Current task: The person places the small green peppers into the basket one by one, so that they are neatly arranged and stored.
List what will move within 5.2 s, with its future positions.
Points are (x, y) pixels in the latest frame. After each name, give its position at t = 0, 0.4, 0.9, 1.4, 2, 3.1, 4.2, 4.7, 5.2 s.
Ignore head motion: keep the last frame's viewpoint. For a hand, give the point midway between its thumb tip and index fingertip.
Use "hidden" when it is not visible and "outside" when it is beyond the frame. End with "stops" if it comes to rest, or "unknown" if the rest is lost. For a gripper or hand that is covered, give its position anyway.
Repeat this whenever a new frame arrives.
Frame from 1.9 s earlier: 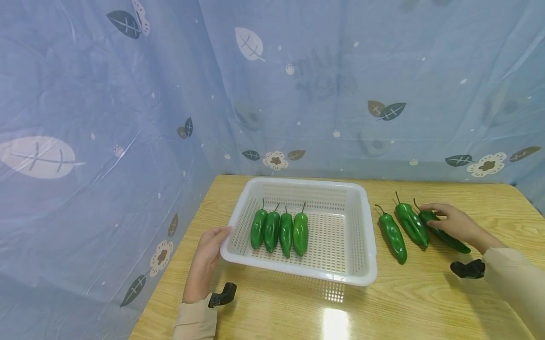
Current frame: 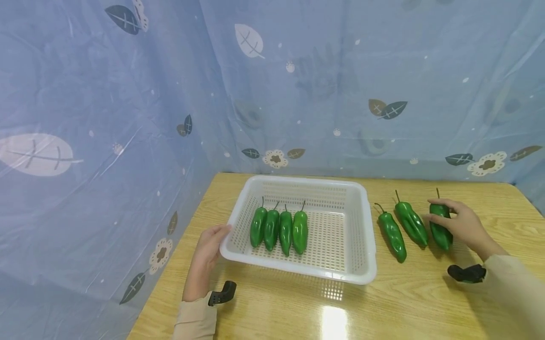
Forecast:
green pepper: (441, 226) (429, 219) (412, 211) (397, 202) (370, 196) (328, 205) (317, 223) (316, 229) (312, 232)
right hand: (431, 208) (422, 199) (406, 191) (389, 183) (362, 176) (318, 188) (308, 210) (307, 216) (305, 218)

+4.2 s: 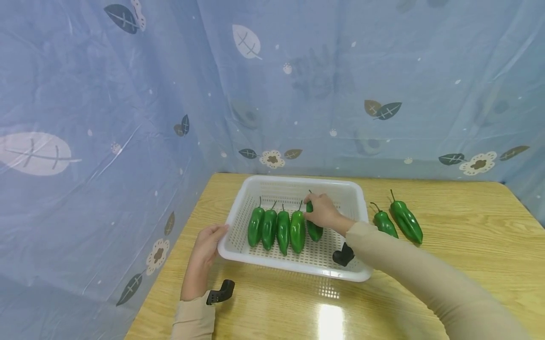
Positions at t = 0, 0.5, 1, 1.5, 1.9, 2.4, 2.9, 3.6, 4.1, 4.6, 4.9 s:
green pepper: (314, 222) (313, 228) (310, 231) (311, 232) (316, 233) (314, 232) stops
right hand: (305, 209) (304, 215) (302, 218) (301, 218) (304, 212) (304, 212) (304, 211) (320, 192) (333, 172) (376, 163) (392, 178)

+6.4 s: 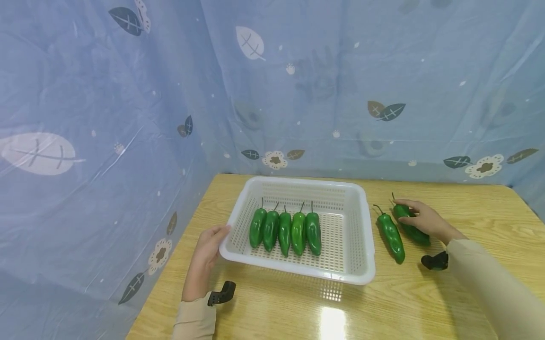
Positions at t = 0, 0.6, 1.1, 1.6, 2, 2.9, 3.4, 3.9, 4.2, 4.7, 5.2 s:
green pepper: (411, 225) (411, 225) (411, 227) (407, 222) (405, 218) (386, 206) (368, 205) (354, 203) (345, 204) (335, 209) (328, 218)
right hand: (399, 211) (398, 212) (403, 209) (401, 205) (399, 200) (381, 186) (360, 185) (345, 185) (337, 187) (327, 194) (321, 204)

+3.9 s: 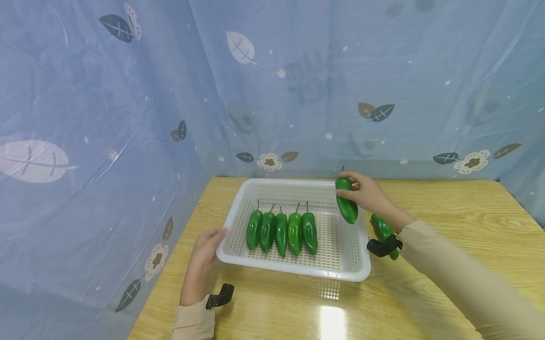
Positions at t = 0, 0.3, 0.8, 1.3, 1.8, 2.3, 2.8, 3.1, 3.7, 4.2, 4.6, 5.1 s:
green pepper: (347, 200) (338, 202) (330, 207) (324, 217) (324, 227) (324, 230) stops
right hand: (339, 184) (331, 186) (322, 194) (316, 204) (316, 214) (318, 219) (316, 222) (315, 222) (314, 221) (316, 214) (316, 206) (325, 195)

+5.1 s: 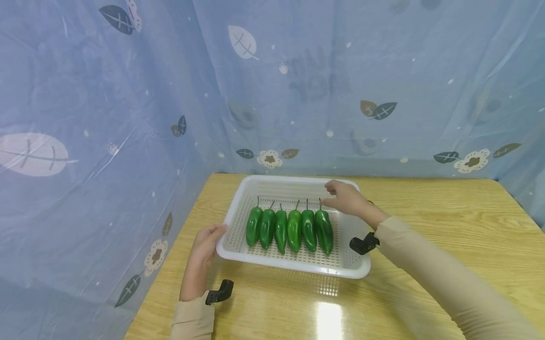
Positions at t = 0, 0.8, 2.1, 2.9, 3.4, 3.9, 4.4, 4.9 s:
right hand: (325, 193) (349, 176) (386, 203) (376, 216) (372, 219) (374, 220) (377, 212) (378, 198)

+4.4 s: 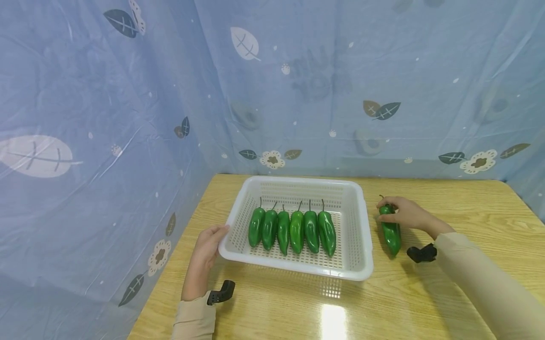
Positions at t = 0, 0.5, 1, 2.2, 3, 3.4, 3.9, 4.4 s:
green pepper: (390, 230) (390, 216) (386, 207) (347, 212) (341, 230) (341, 235) (341, 236) hidden
right hand: (380, 214) (381, 199) (378, 189) (339, 195) (336, 216) stops

